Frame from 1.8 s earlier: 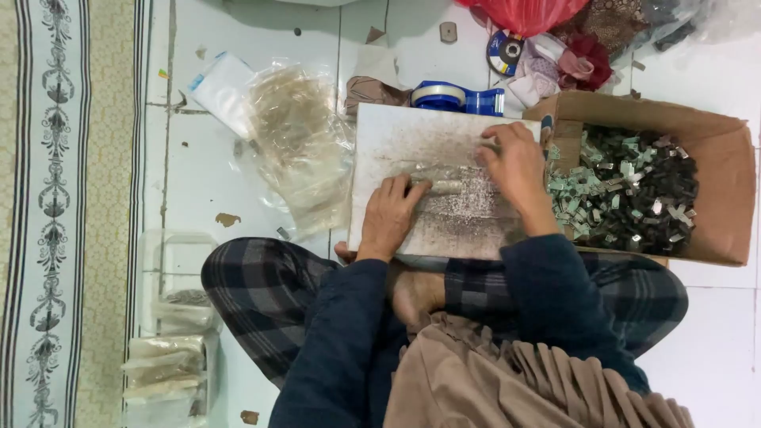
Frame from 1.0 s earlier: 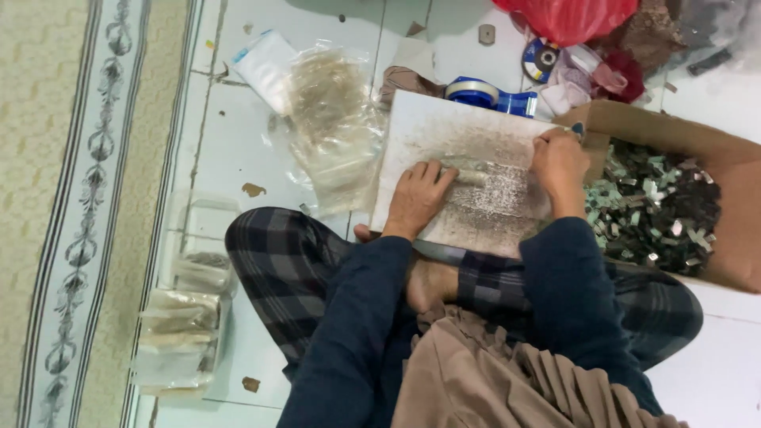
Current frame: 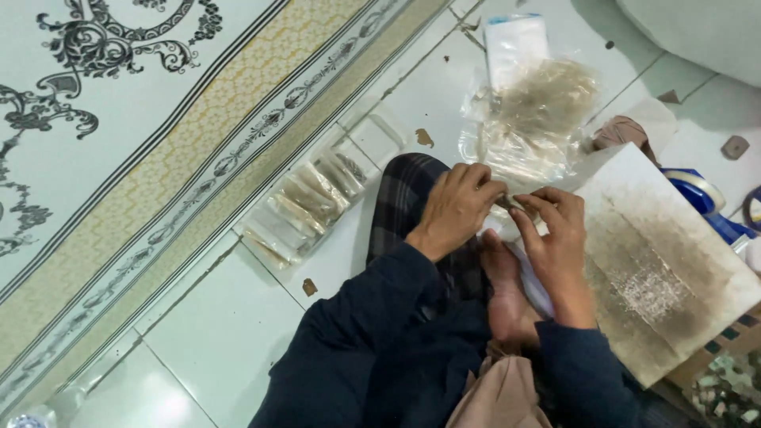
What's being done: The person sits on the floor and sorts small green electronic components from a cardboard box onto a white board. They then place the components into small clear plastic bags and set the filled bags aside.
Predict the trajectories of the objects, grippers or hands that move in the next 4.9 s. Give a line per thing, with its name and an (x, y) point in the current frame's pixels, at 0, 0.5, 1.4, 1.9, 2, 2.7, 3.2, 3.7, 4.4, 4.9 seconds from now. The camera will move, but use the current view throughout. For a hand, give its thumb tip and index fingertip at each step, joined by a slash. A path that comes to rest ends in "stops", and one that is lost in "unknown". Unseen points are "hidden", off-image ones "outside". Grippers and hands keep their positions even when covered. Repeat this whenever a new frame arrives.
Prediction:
small filled clear plastic bag: (508, 200) (359, 143) (351, 157) stops
white and brown wiping cloth: (633, 128) (633, 128) (633, 128) (633, 128) (633, 128) (640, 125) (683, 126) (661, 253) (617, 270) (605, 242)
left hand: (500, 192)/(501, 190) (350, 151)/(352, 134) (611, 255)/(632, 254) (634, 264)/(645, 268) (638, 259)/(650, 263) (648, 141)/(659, 140) (685, 120)/(716, 112) (686, 250)/(687, 246) (647, 283)/(669, 226) (635, 244)/(665, 215)
right hand: (512, 209)/(520, 196) (367, 146)/(368, 141) (661, 256)/(661, 245) (720, 282)/(743, 276) (720, 282)/(736, 273) (721, 282)/(731, 280) (722, 280)/(725, 282) (741, 291)/(744, 279) (701, 294)/(654, 275) (655, 233)/(639, 230)

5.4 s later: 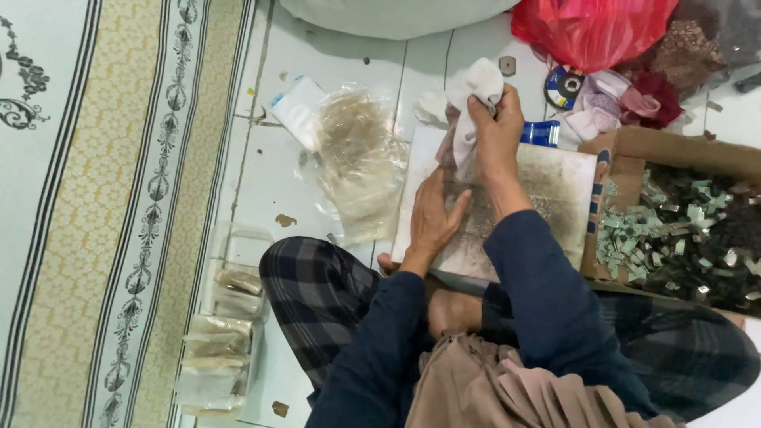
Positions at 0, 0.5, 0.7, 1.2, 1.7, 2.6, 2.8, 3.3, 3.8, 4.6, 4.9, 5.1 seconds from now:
white and brown wiping cloth: (471, 109) (418, 112) (428, 106) stops
left hand: (469, 196)/(444, 168) (460, 188)/(450, 164) (463, 187)/(460, 163) (532, 188)/(540, 175) (594, 223)/(595, 205) (645, 208)/(664, 196) (643, 205)/(660, 181) (647, 203)/(657, 179) (639, 201)/(640, 178) stops
right hand: (472, 100)/(484, 85) (428, 122)/(436, 94) (473, 124)/(474, 104) (670, 203)/(676, 193) (623, 225)/(629, 211) (663, 207)/(658, 201) (670, 218)/(664, 208) (674, 222)/(668, 198) (668, 221)/(677, 194) (688, 206)/(690, 197) (684, 211)/(684, 199) (679, 211)/(679, 199)

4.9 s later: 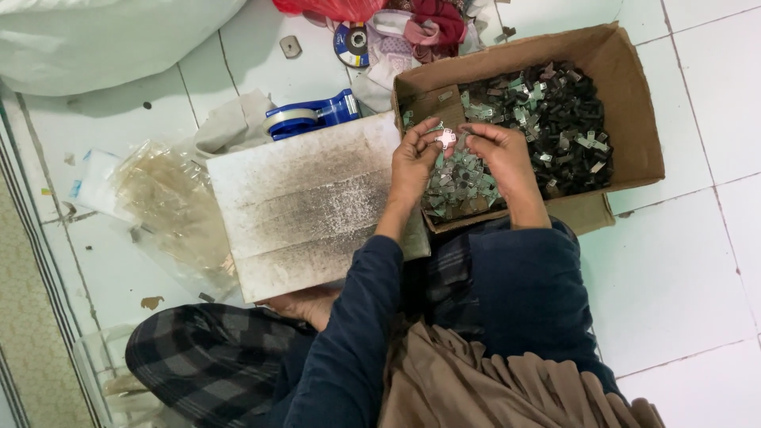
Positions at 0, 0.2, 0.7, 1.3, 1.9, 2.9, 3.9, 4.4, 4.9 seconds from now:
handful of small green components: (447, 139) (447, 139) (347, 185) (309, 193) stops
left hand: (437, 144)/(433, 119) (436, 144)/(432, 119) (335, 193)/(330, 176) (290, 202)/(267, 168) (441, 166)/(439, 132) (439, 146)/(432, 121) (427, 138)/(427, 127) (422, 128)/(431, 129) (418, 128)/(436, 127)
right hand: (464, 139)/(462, 126) (463, 139)/(461, 127) (369, 183)/(355, 172) (365, 170)/(348, 158) (460, 155)/(461, 146) (467, 149)/(459, 134) (457, 149)/(454, 148) (442, 139)/(436, 131) (451, 154)/(451, 150)

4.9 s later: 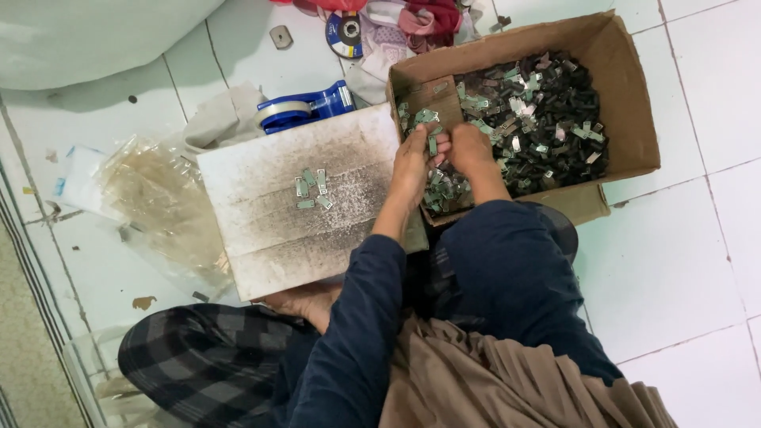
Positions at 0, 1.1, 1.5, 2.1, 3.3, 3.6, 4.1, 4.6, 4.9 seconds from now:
handful of small green components: (433, 145) (432, 140) (430, 137) (433, 139) (432, 135) (433, 135) (434, 135) (434, 138) (428, 160)
left hand: (419, 124)/(436, 123) (413, 123)/(431, 117) (415, 123)/(431, 118) (415, 121)/(429, 114) (409, 121)/(428, 112) (409, 123)/(426, 111) (410, 124)/(428, 113) (412, 131)/(427, 120) (399, 156)/(419, 140)
right hand: (450, 149)/(449, 145) (447, 157)/(445, 150) (462, 126)/(462, 121) (433, 153)/(437, 150) (432, 152)/(426, 146) (433, 149)/(436, 148) (428, 154)/(441, 144) (460, 135)/(458, 122) (442, 147)/(438, 130)

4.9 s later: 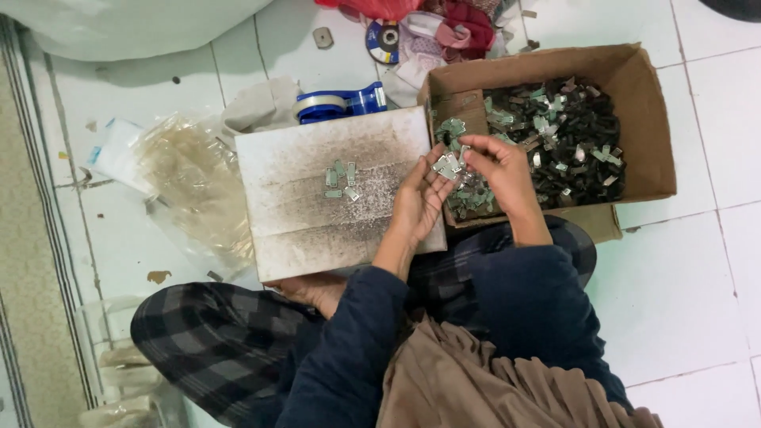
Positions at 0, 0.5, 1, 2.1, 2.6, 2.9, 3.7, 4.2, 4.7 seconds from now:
handful of small green components: (448, 164) (354, 190) hidden hidden hidden hidden hidden hidden hidden
left hand: (421, 158)/(441, 146) (336, 190)/(347, 170) (388, 159)/(406, 143) (453, 129)/(455, 129) (441, 134)/(452, 125) stops
right hand: (464, 153)/(462, 136) (364, 189)/(357, 175) (425, 164)/(417, 148) (468, 144)/(466, 137) (455, 134)/(446, 140) (466, 148)/(464, 147) (468, 155)/(464, 151) (463, 159)/(461, 151) (482, 151)/(473, 131)

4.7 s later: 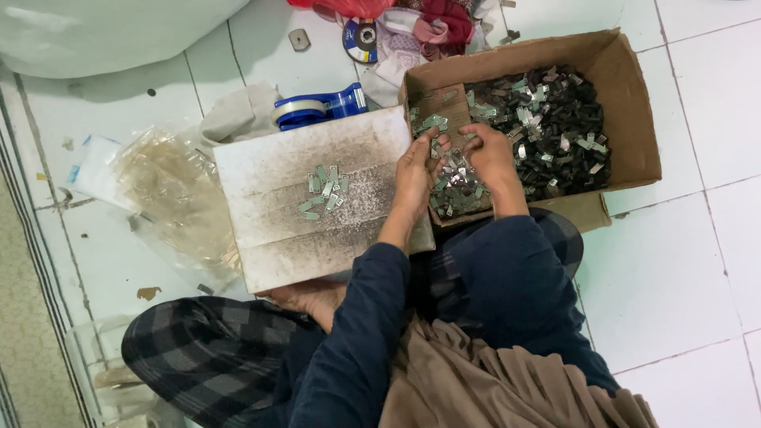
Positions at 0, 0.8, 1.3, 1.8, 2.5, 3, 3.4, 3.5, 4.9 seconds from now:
handful of small green components: (436, 147) (439, 148) (439, 147) (441, 146) (444, 147) (372, 183) (316, 192) hidden hidden
left hand: (422, 138)/(434, 127) (423, 137)/(435, 126) (420, 138)/(433, 127) (422, 138)/(436, 126) (422, 138)/(435, 128) (351, 176)/(361, 157) (297, 178)/(308, 155) (317, 169)/(331, 147) (409, 130)/(431, 128)
right hand: (469, 155)/(460, 135) (464, 132)/(463, 122) (455, 147)/(455, 139) (467, 126)/(464, 117) (468, 126)/(465, 118) (392, 163)/(382, 155) (381, 164)/(368, 156) (399, 155)/(388, 145) (454, 123)/(455, 115)

